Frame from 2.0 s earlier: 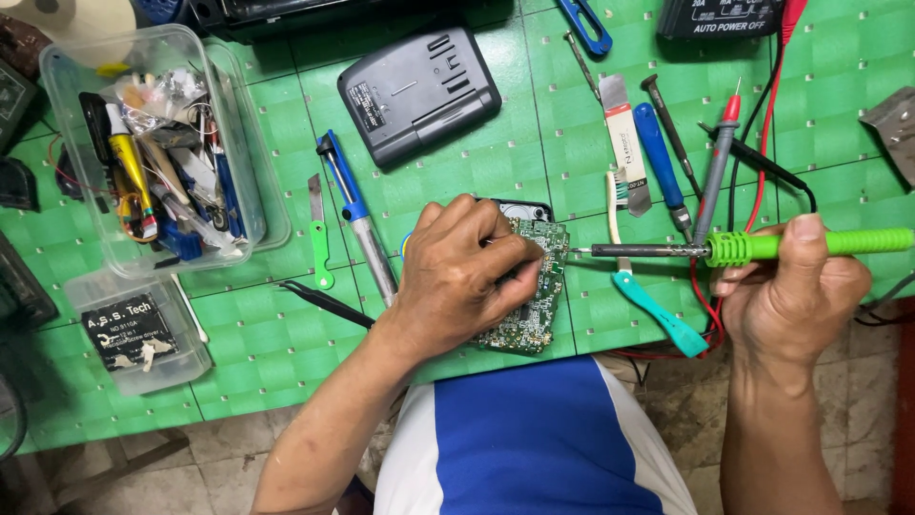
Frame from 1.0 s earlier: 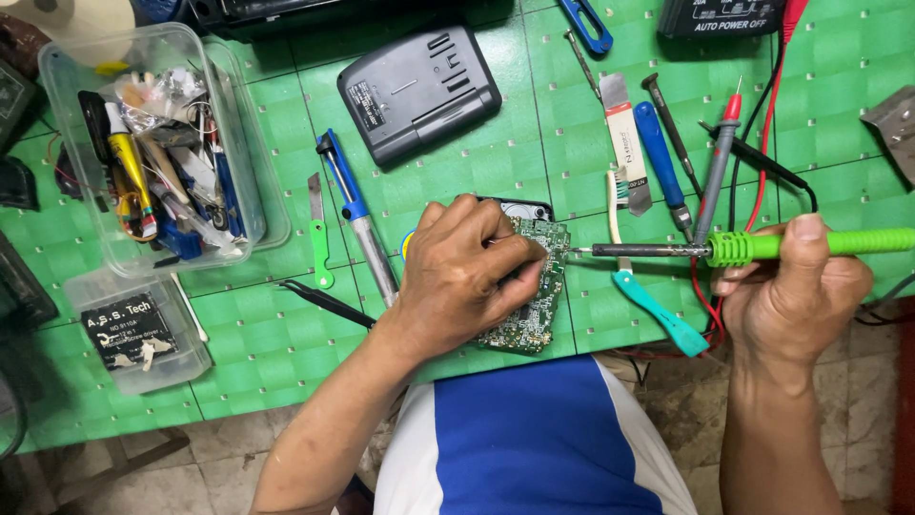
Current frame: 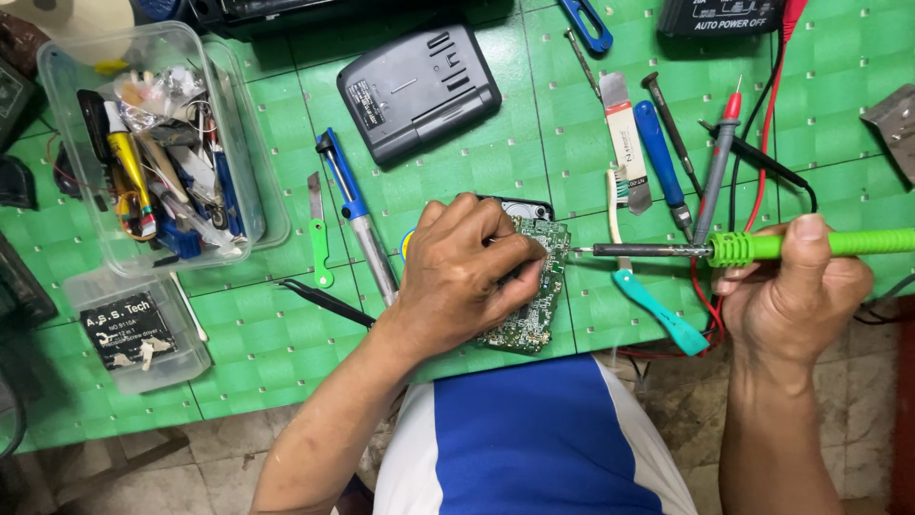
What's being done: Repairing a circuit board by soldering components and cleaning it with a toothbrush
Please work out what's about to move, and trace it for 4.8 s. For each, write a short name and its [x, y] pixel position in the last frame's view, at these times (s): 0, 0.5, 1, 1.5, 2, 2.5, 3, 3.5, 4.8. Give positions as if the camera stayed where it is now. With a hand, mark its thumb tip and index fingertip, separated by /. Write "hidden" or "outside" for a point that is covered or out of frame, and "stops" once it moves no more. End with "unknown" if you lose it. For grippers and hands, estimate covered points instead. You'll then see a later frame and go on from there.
left hand: [537, 250]/[533, 257] [538, 250]/[537, 256] [528, 245]/[528, 253] [529, 245]/[527, 254] [528, 244]/[524, 253] [528, 241]/[521, 252] [528, 240]/[521, 253] [528, 243]/[523, 252] [352, 208]/[348, 173]

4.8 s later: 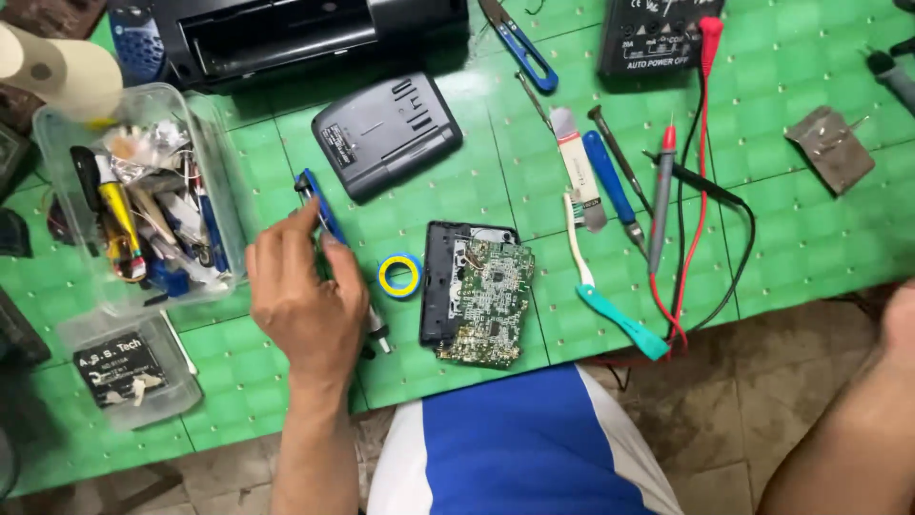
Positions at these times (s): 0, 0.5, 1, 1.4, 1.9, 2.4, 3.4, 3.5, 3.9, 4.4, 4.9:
green-handled soldering iron: hidden [912, 204] [885, 199] [870, 193] [862, 162] [831, 108] stops
teal and white toothbrush: [590, 296] [590, 296] [590, 296] [590, 296] [590, 296] [590, 296] [601, 292] [612, 285] [599, 260] [602, 253] [581, 259]
green circuit board: [489, 303] [497, 305] [496, 305] [491, 298] [493, 285] [491, 282] [489, 281] [489, 282] [486, 281] stops
left hand: [318, 234]/[313, 203] [516, 415]/[495, 264] [482, 393]/[509, 238] [506, 374]/[483, 232] [530, 340]/[467, 226] [531, 339]/[464, 221] [521, 344]/[452, 218] [521, 345]/[453, 218] [519, 342]/[451, 217] [517, 335]/[449, 220] [518, 335]/[453, 224]

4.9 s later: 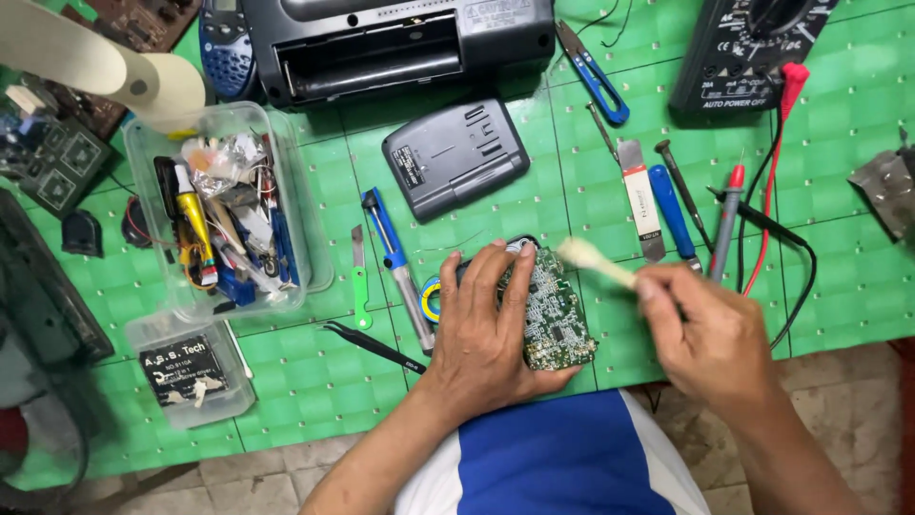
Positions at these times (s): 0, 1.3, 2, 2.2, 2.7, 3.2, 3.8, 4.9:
teal and white toothbrush: [643, 286] [668, 296] [646, 285] [648, 276] [654, 271] [642, 287] [613, 307] [613, 307]
right hand: [649, 287]/[638, 281] [661, 294]/[665, 283] [644, 280]/[639, 275] [648, 272]/[642, 266] [652, 267]/[648, 265] [636, 280]/[635, 253] [578, 270]/[571, 260] [573, 276]/[574, 259]

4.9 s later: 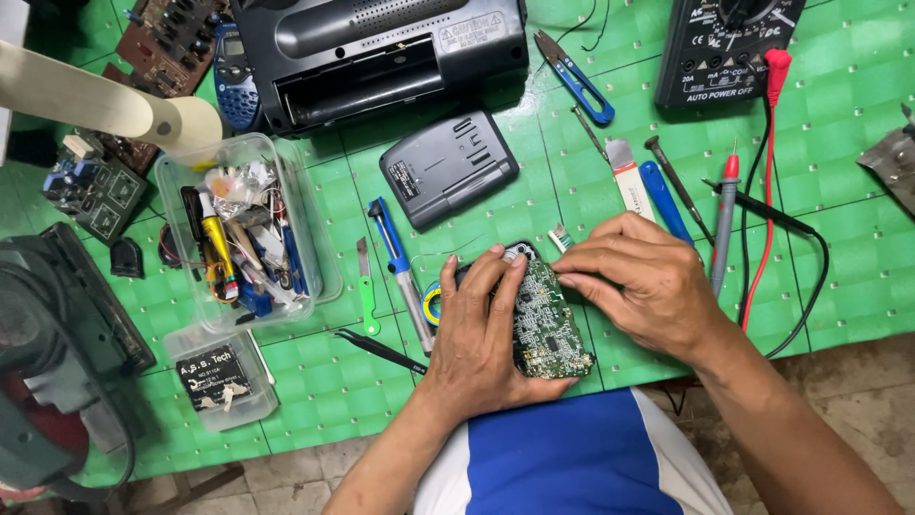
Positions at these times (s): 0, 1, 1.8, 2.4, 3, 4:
small green-handled knife: [366, 288] [366, 288] [366, 288] [366, 288] [366, 288] [346, 245]
left hand: [580, 372]/[520, 263] [574, 374]/[527, 258] [576, 373]/[528, 261] [570, 380]/[526, 264] [566, 386]/[518, 265] [549, 315]/[541, 268]
right hand: [558, 277]/[556, 260] [701, 271]/[701, 260] [778, 266]/[783, 261] [720, 256]/[736, 273] [649, 245]/[644, 244] [360, 285]/[360, 301]

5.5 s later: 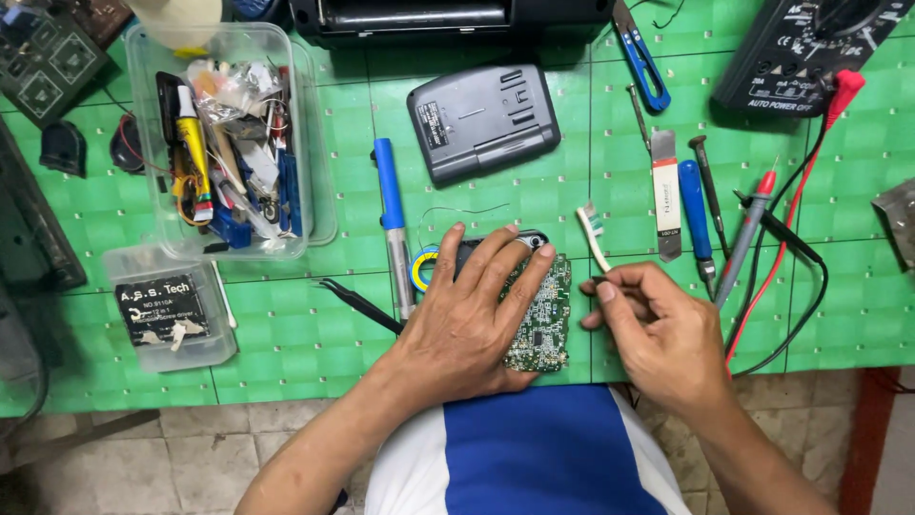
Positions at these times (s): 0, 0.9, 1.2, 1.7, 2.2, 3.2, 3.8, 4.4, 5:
small green-handled knife: [595, 290] [636, 376] stops
right hand: [603, 289]/[602, 288] [579, 282]/[584, 302] stops

